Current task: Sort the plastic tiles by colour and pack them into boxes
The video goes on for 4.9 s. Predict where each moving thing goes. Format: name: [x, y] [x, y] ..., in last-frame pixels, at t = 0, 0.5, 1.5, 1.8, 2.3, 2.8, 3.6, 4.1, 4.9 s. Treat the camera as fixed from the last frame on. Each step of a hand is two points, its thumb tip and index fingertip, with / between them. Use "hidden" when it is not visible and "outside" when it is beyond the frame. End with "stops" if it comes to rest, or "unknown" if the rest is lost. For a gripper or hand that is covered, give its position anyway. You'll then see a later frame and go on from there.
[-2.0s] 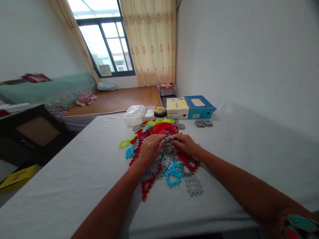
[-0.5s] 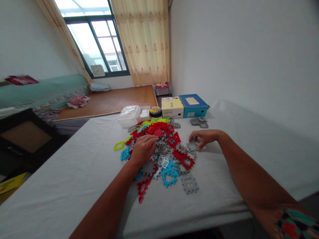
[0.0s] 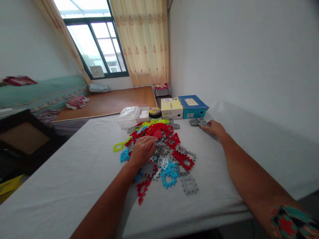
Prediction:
grey square tile: hidden hidden [189, 136] [194, 130] [194, 129] [194, 131] [194, 129] stops
grey square tile: hidden hidden hidden hidden hidden hidden hidden [161, 144] [196, 122]
left hand: [154, 144]/[158, 141] [154, 144]/[158, 141] [154, 145]/[158, 142] [154, 145]/[158, 143] [154, 145]/[158, 142] [154, 146]/[158, 143] [158, 152]/[159, 145] [161, 152]/[164, 137] [155, 145]/[158, 141]
right hand: [200, 127]/[206, 124] [185, 133]/[185, 132] [186, 132]/[186, 133] [192, 127]/[193, 124] [195, 130]/[194, 128] [194, 132]/[193, 129] [189, 130]/[185, 129] [167, 145]/[166, 140] [193, 124]/[193, 122]

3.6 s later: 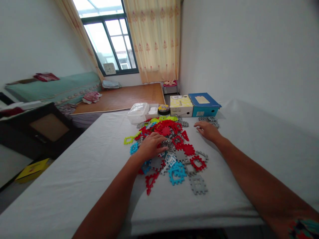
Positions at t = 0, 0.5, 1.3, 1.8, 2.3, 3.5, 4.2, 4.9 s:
grey square tile: hidden [170, 139] [206, 121] [204, 120] hidden hidden hidden hidden
red square frame tile: hidden hidden hidden [178, 140] [208, 121] [230, 123] [231, 122] [233, 121]
left hand: [166, 148]/[167, 141] [170, 148]/[172, 133] [163, 140]/[167, 137] [163, 141]/[167, 139] [163, 141]/[167, 140] stops
right hand: [198, 129]/[194, 127] [175, 141]/[174, 137] [203, 122]/[203, 120] [179, 147]/[174, 137] [205, 124]/[205, 119] [231, 126]/[228, 123] unknown

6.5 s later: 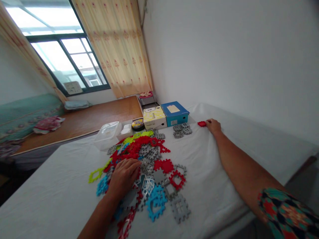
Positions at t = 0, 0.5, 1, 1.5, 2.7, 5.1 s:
red square tile: [167, 165] [167, 165] [167, 165] [171, 162] [200, 123] [200, 122]
red square tile: hidden hidden hidden hidden [160, 166] [204, 127]
left hand: [138, 168]/[142, 164] [138, 168]/[142, 165] [137, 168]/[142, 165] [138, 168]/[141, 165] [137, 168]/[141, 164] [134, 162]/[134, 160]
right hand: [207, 122]/[207, 121] [201, 125]/[202, 123] [171, 151]/[168, 148] [171, 159]/[168, 156] [202, 125]/[203, 121] [204, 127]/[207, 126]

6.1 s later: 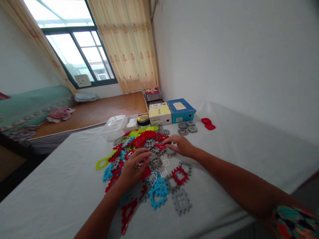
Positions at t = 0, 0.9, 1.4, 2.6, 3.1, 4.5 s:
red square tile: [160, 146] [209, 127] hidden hidden hidden hidden
red square tile: hidden hidden [141, 155] [209, 126] [206, 126] hidden
left hand: [148, 160]/[153, 155] [130, 151]/[133, 148] [140, 161]/[139, 147] [147, 160]/[151, 153] [136, 153]/[138, 146] [147, 159]/[151, 149]
right hand: [166, 146]/[163, 145] [211, 127]/[211, 126] [199, 123]/[196, 122] [213, 124]/[213, 124] [206, 121]/[205, 119] [192, 119]/[191, 117]

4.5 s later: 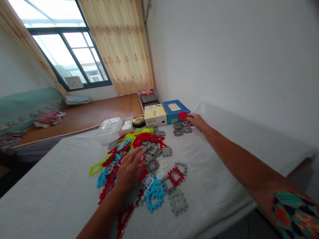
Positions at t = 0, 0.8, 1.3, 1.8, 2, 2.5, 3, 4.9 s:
red square tile: [183, 116] [200, 119] [208, 121] stops
red square tile: hidden hidden hidden hidden hidden [138, 144] [151, 146] hidden
left hand: [143, 162]/[146, 152] [139, 162]/[144, 156] [139, 162]/[144, 157] [140, 162]/[145, 158] [134, 156]/[139, 152] [138, 150]/[139, 147] [147, 149]/[147, 147] [154, 152]/[155, 149]

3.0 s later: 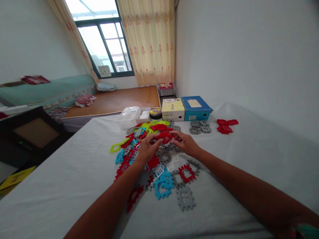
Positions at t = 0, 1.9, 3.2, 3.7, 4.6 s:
red square tile: hidden [173, 141] [232, 124] stops
left hand: [161, 140]/[160, 138] [168, 144]/[168, 141] [141, 132]/[142, 129] [142, 143]/[141, 134] [134, 136]/[135, 130]
right hand: [171, 142]/[169, 136] [236, 130]/[233, 126] [236, 120]/[238, 119] [220, 122]/[217, 118] [203, 131]/[198, 127]

